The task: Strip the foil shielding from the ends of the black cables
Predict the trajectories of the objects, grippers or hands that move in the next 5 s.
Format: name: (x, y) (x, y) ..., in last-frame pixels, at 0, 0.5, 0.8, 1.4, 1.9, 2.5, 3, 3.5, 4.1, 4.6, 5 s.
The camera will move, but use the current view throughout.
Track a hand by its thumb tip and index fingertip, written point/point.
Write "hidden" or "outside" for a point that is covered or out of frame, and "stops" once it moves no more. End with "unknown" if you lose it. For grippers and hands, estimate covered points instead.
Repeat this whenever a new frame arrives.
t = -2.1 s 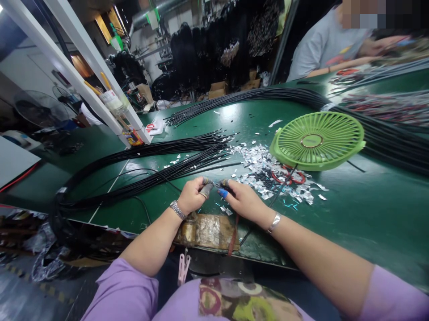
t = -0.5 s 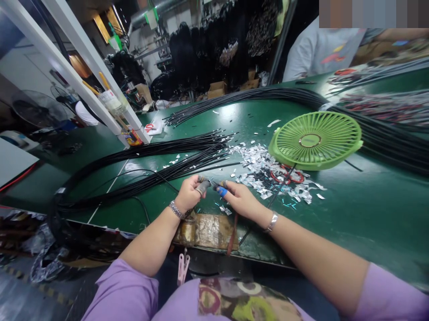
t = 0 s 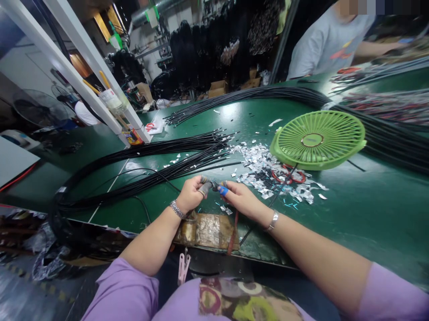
small cutters with red strap: (225, 187) (224, 186) (225, 184) (221, 186) (226, 186) (227, 185) (228, 184) (228, 184) (231, 183) stops
left hand: (214, 184)/(209, 187) (211, 182)/(207, 187) (219, 190)/(213, 191) (221, 191)/(215, 193) (214, 191)/(211, 194) (210, 190)/(211, 190) stops
right hand: (214, 188)/(223, 197) (213, 187)/(221, 193) (218, 180)/(220, 189) (215, 184)/(217, 193) (219, 189)/(224, 191) (223, 188)/(223, 189) (224, 187)/(227, 188) (222, 186)/(230, 190) stops

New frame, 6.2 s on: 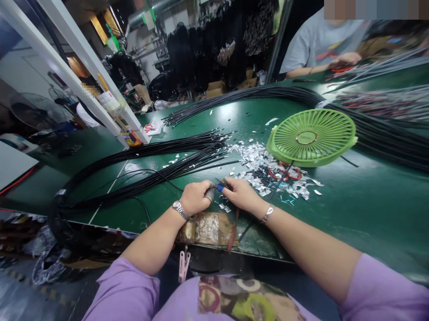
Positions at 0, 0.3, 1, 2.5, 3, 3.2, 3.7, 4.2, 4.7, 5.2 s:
small cutters with red strap: (225, 185) (224, 188) (228, 182) (266, 159) (237, 176) (229, 183) (259, 165) (233, 180) (233, 178) (230, 180)
left hand: (209, 193)/(211, 191) (210, 190)/(209, 193) (216, 190)/(212, 195) (215, 183)/(207, 189) (217, 185)/(212, 191) (217, 189)/(212, 194) (215, 183)/(209, 189) (219, 193)/(213, 197) (219, 185)/(212, 190) (218, 186)/(211, 190)
right hand: (219, 187)/(227, 192) (225, 189)/(224, 193) (219, 185)/(226, 192) (243, 160)/(253, 166) (222, 176)/(225, 184) (216, 186)/(224, 190) (240, 160)/(249, 167) (217, 184)/(225, 188) (219, 178)/(224, 185) (215, 184)/(220, 187)

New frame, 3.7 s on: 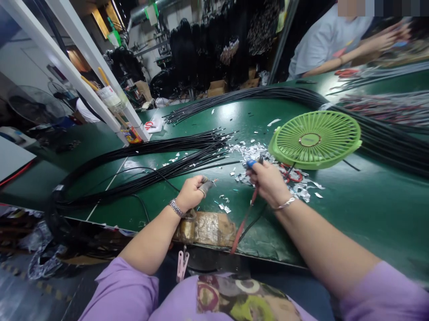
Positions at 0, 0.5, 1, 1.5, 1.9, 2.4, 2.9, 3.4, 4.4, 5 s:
small cutters with red strap: (261, 165) (234, 180) (235, 177) (231, 179) (232, 181) (234, 178) (234, 180) (233, 182) (233, 181) (230, 185)
left hand: (215, 183)/(210, 188) (219, 192)/(213, 196) (220, 184)/(212, 189) (219, 186)/(211, 190) (222, 191)/(212, 194) (222, 188)/(211, 193) (222, 189)/(211, 193) (222, 192)/(212, 194) (218, 191)/(211, 194) (217, 195)/(213, 197)
right hand: (242, 160)/(251, 167) (218, 183)/(226, 187) (220, 177)/(224, 184) (216, 183)/(221, 186) (215, 185)/(223, 190) (219, 178)/(224, 185) (222, 185)/(219, 176) (222, 186)/(220, 180) (223, 183)/(217, 180) (219, 186)/(214, 184)

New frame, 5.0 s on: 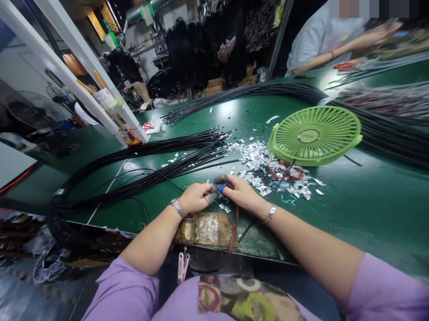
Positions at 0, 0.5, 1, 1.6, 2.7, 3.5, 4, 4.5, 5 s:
left hand: (216, 196)/(212, 198) (216, 190)/(209, 195) (215, 190)/(210, 194) (217, 199)/(213, 201) (216, 187)/(211, 190) (219, 188)/(209, 192) (219, 189)/(210, 191) (218, 187)/(209, 192) (215, 194)/(214, 195)
right hand: (218, 186)/(213, 185) (221, 188)/(214, 181) (218, 186)/(216, 180) (220, 193)/(219, 190) (216, 187)/(221, 189) (218, 182)/(223, 188) (215, 187)/(219, 189) stops

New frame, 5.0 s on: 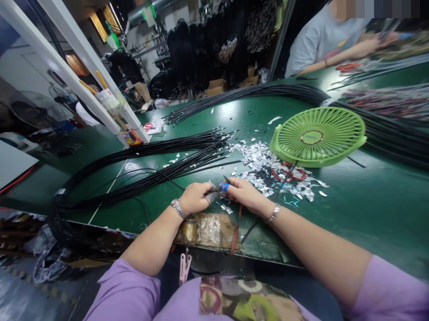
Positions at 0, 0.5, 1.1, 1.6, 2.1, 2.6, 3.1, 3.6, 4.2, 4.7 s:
left hand: (217, 195)/(215, 196) (216, 192)/(213, 195) (214, 193)/(212, 196) (214, 191)/(212, 195) (213, 192)/(211, 195) (218, 196)/(215, 199) (215, 190)/(214, 191) (214, 185)/(210, 188) (219, 181)/(211, 188) (223, 203)/(217, 203)
right hand: (215, 187)/(223, 193) (224, 189)/(225, 193) (227, 194)/(224, 195) (227, 187)/(225, 186) (226, 194)/(225, 193) (226, 183)/(225, 183) (223, 190)/(230, 193) (222, 183)/(226, 192) (222, 189)/(227, 192) (222, 200)/(227, 201)

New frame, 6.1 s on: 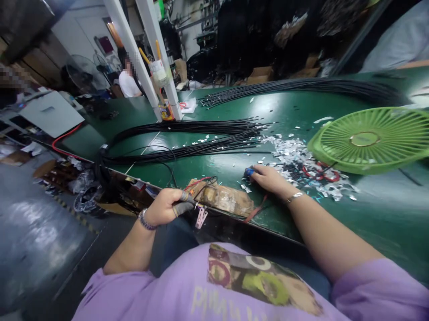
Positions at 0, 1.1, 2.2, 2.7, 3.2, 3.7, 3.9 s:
single black cable: (169, 168) (167, 174) (169, 175) (175, 181) (170, 177) (164, 172) (163, 173)
small cutters with red strap: (252, 173) (210, 216) (216, 222) (237, 183) (243, 168) (253, 166) (251, 168)
left hand: (194, 206)/(193, 208) (196, 229)/(196, 231) (193, 239)/(193, 241) (154, 264)/(149, 264) unknown
right hand: (247, 172)/(252, 178) (203, 208)/(204, 221) (210, 220)/(208, 237) (243, 187)/(235, 185) (250, 167)/(245, 166) (256, 167)/(253, 169) (253, 169)/(250, 168)

